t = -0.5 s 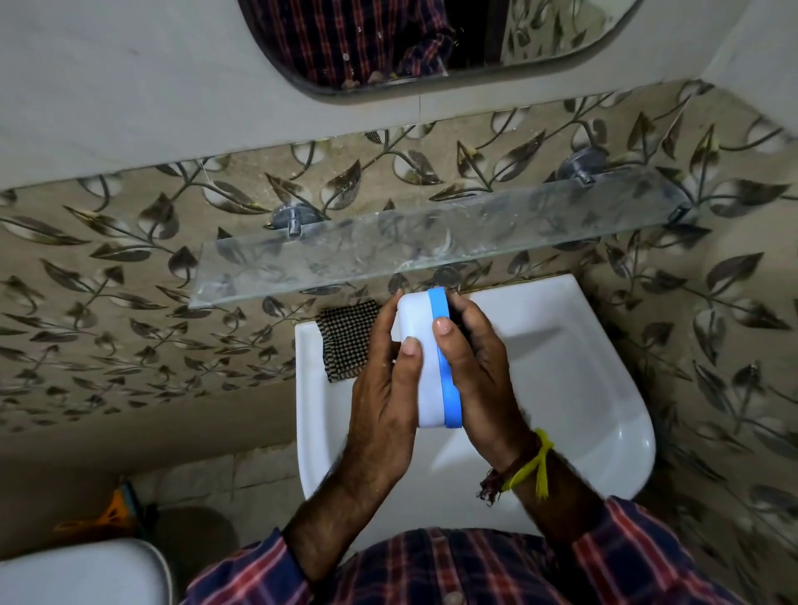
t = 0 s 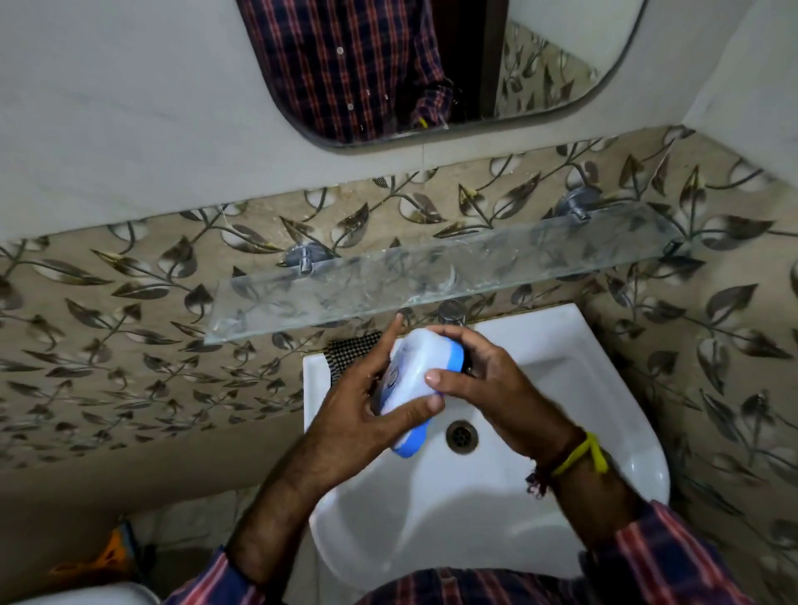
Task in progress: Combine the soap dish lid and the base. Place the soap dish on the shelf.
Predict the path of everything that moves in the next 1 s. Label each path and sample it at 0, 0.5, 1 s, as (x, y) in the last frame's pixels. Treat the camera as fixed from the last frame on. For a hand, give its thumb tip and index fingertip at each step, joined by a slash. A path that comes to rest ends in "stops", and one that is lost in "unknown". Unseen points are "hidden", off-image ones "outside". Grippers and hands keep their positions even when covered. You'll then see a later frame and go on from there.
white soap dish lid: (411, 380) (408, 253) (442, 251)
blue soap dish base: (430, 397) (417, 288) (446, 283)
left hand: (439, 393)/(406, 314) (409, 298)/(355, 209) (433, 291)/(385, 225)
right hand: (426, 376)/(426, 335) (437, 286)/(447, 226) (470, 274)/(482, 221)

